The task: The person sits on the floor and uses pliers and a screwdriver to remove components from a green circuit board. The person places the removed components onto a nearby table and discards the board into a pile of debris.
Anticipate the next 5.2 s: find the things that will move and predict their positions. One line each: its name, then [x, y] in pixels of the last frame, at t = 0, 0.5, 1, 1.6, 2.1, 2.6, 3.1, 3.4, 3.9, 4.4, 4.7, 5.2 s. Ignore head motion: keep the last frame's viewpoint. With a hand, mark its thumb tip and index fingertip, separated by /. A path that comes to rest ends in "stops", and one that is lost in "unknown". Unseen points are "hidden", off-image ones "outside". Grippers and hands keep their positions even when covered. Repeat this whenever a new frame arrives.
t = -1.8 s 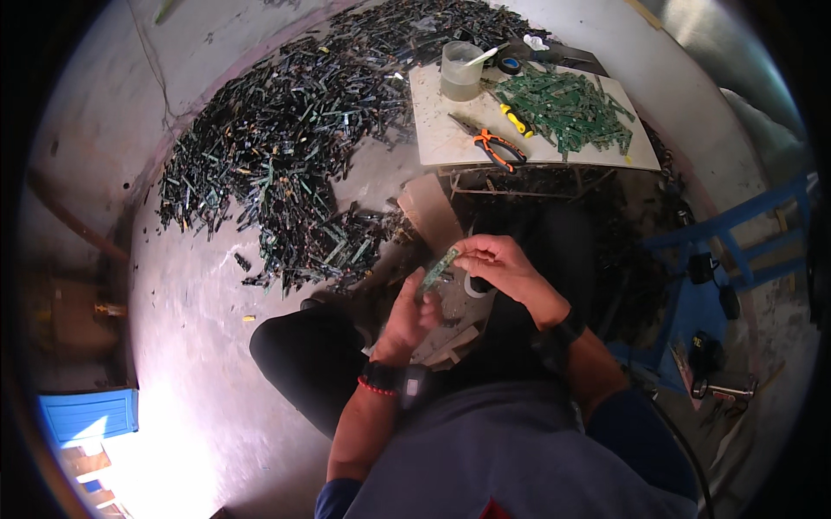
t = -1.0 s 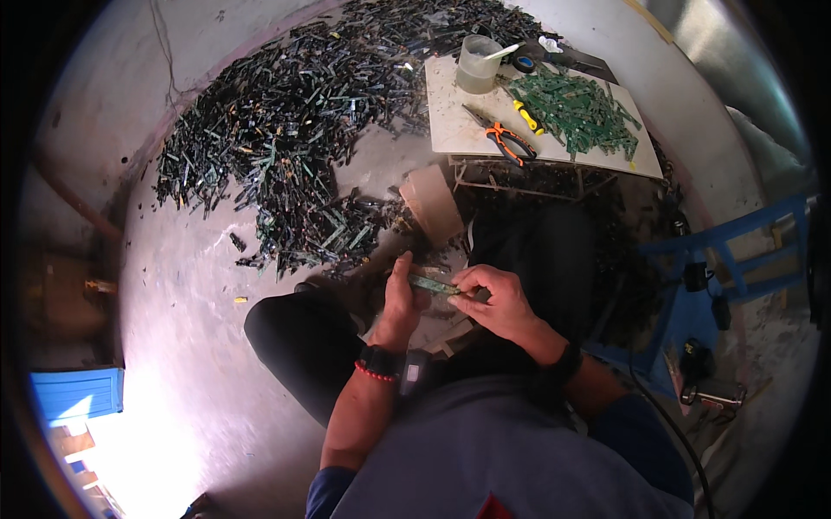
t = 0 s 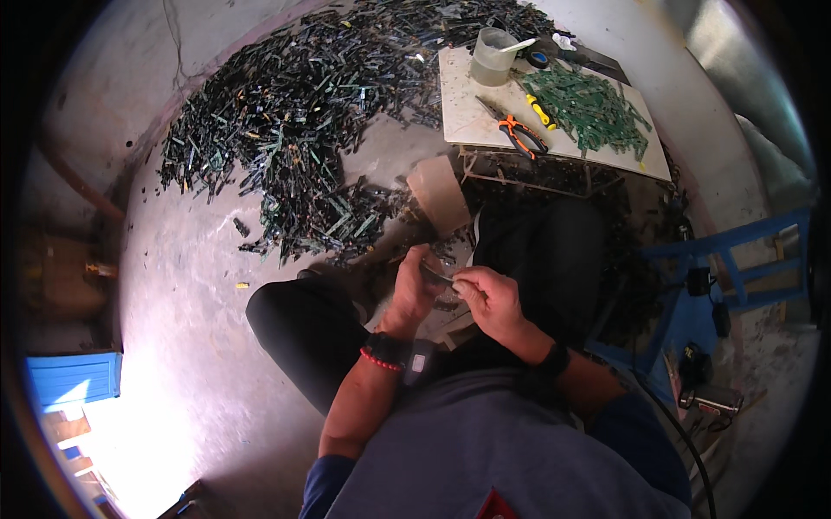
green circuit board strip: [438, 274] [430, 281] [422, 279] [418, 271] [417, 267] [421, 268] [411, 266] [415, 270] stops
yellow-handled screwdriver: [535, 104] [535, 104] [536, 105] [515, 250] [491, 320] [484, 317] [464, 311] [468, 315] [461, 319] [452, 317] stops
left hand: [423, 246]/[426, 264] [421, 237]/[428, 260] [404, 242]/[415, 263] [396, 238]/[407, 255] [396, 236]/[405, 253] [400, 236]/[410, 252] [384, 233]/[397, 245] [389, 235]/[403, 252] [386, 236]/[401, 257] [390, 238]/[404, 253] [393, 239]/[407, 256] [396, 236]/[409, 254]
right hand: [456, 286]/[458, 279] [461, 286]/[453, 283] [542, 118]/[553, 118] [542, 267]/[535, 257] [509, 335]/[509, 319] [502, 334]/[504, 316] [476, 324]/[479, 309] [485, 322]/[473, 318] [477, 327]/[462, 318] [460, 331]/[459, 311] [469, 326]/[456, 320] [463, 330]/[458, 313]

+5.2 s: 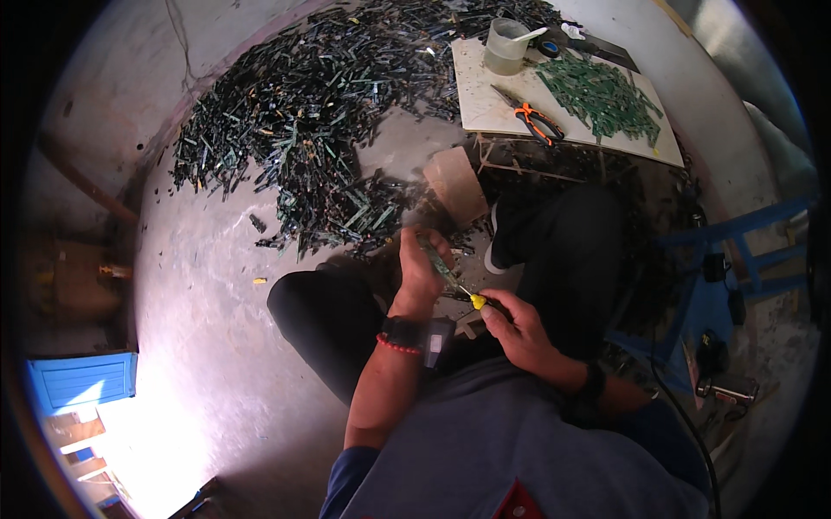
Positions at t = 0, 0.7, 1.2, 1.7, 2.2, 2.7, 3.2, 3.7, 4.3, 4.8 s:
yellow-handled screwdriver: [478, 301] [462, 284] [470, 278] [463, 289] [464, 284] [470, 281] [460, 271] [452, 280] [458, 278] [464, 288]
left hand: [416, 224]/[429, 242] [407, 224]/[422, 238] [419, 222]/[430, 242] [409, 226]/[426, 238] [408, 221]/[422, 238] [416, 219]/[428, 243] [416, 211]/[429, 233] [404, 219]/[432, 238] [416, 223]/[438, 249] [422, 224]/[443, 253]
right hand: [485, 315]/[481, 298] [471, 293]/[465, 287] [474, 289]/[477, 271] [473, 292]/[468, 290] [469, 293]/[472, 276] [479, 290]/[475, 276] [474, 278]/[465, 273] [460, 293]/[454, 278] [462, 280]/[460, 291] [471, 285]/[466, 310]

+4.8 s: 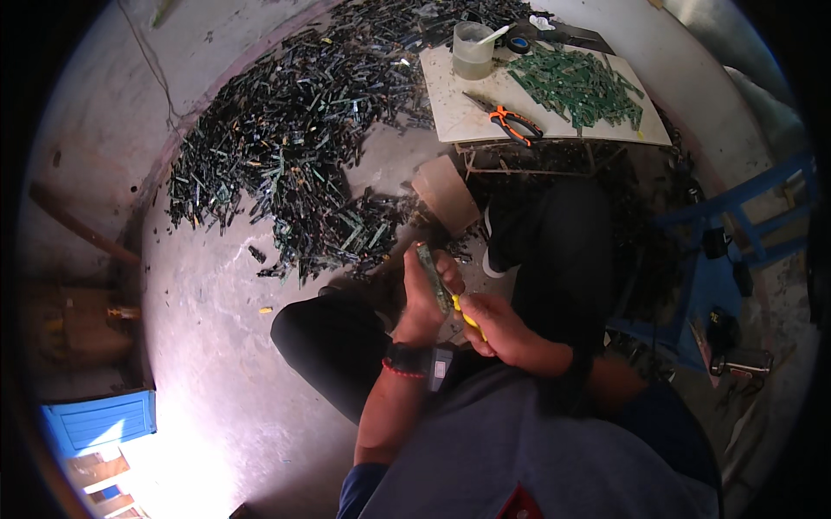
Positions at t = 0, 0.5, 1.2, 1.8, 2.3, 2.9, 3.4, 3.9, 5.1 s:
yellow-handled screwdriver: [457, 302] [457, 301] [457, 284] [459, 289] [458, 290] [459, 281] [465, 275] [466, 275] [474, 274]
right hand: [463, 298]/[463, 323] [466, 299]/[460, 322] [464, 281]/[460, 302] [467, 285]/[460, 306] [465, 283]/[456, 307] [468, 278]/[460, 300] [471, 279]/[472, 290] [469, 276]/[472, 294] [479, 266]/[477, 294]

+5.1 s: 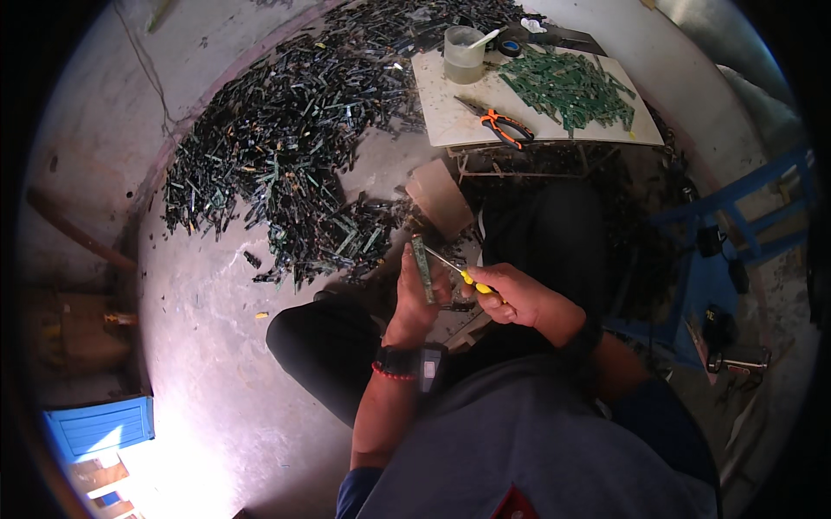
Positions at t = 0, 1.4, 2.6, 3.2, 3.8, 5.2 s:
yellow-handled screwdriver: [467, 276] [470, 270] [463, 277] [466, 283] [461, 274] [453, 264]
left hand: [404, 245]/[429, 276] [414, 249]/[434, 280] [416, 251]/[443, 273] [414, 248]/[444, 267] [416, 242]/[443, 264] [413, 244]/[432, 267]
right hand: [473, 268]/[471, 296] [477, 278]/[475, 260] [468, 278]/[459, 270] [472, 288]/[463, 269] [466, 272]/[460, 267] [461, 273]/[454, 255]

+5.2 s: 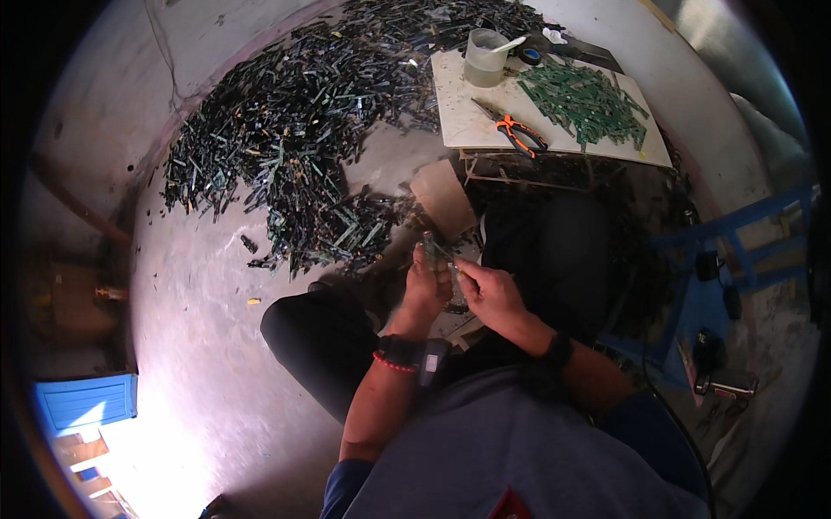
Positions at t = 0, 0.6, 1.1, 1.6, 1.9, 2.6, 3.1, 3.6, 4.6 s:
green circuit board strip: [431, 257] [410, 260] [416, 264] [433, 260] [437, 233] [450, 216] [453, 225] [433, 250] [476, 219]
yellow-handled screwdriver: [457, 267] [543, 180] [532, 122] stops
left hand: [418, 243]/[435, 268] [400, 249]/[425, 273] [403, 252]/[425, 277] [423, 251]/[439, 277] [427, 247]/[441, 274] [438, 252]/[451, 279] [438, 262]/[451, 287] [453, 299]/[456, 311] [470, 244]/[487, 265]
right hand: [464, 276]/[459, 258] [544, 193]/[544, 174] [539, 127]/[540, 116] [436, 265]/[430, 239] [432, 238]/[439, 239] [439, 230]/[443, 238] [442, 233]/[444, 251] [443, 266]/[450, 272] [464, 204]/[457, 217]

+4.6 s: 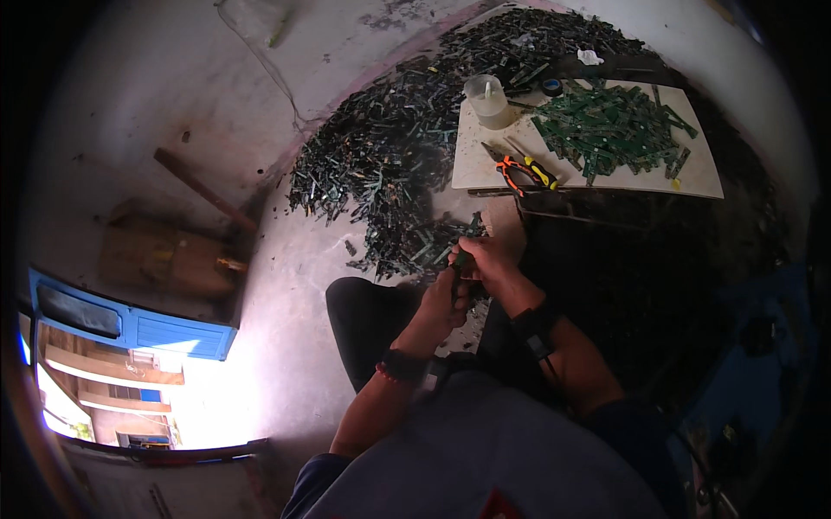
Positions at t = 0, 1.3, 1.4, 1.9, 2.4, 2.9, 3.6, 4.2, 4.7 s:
green circuit board strip: [465, 249] [483, 258] [484, 255] [469, 259] [451, 293] [461, 276] [468, 264] [461, 266] [472, 252]
left hand: [451, 269]/[461, 288] [466, 301]/[470, 311] [464, 292]/[473, 309] [458, 291]/[465, 310] [451, 291]/[463, 311] [454, 288]/[463, 305] [451, 289]/[459, 311] [455, 292]/[458, 314] [456, 284]/[459, 309]
right hand: [460, 236]/[456, 246] [472, 269]/[469, 273] [480, 258]/[475, 267] [458, 275]/[460, 275] [453, 290]/[456, 287] [461, 281]/[465, 281] [462, 278]/[454, 272] [456, 280]/[459, 276] [464, 253]/[472, 266]

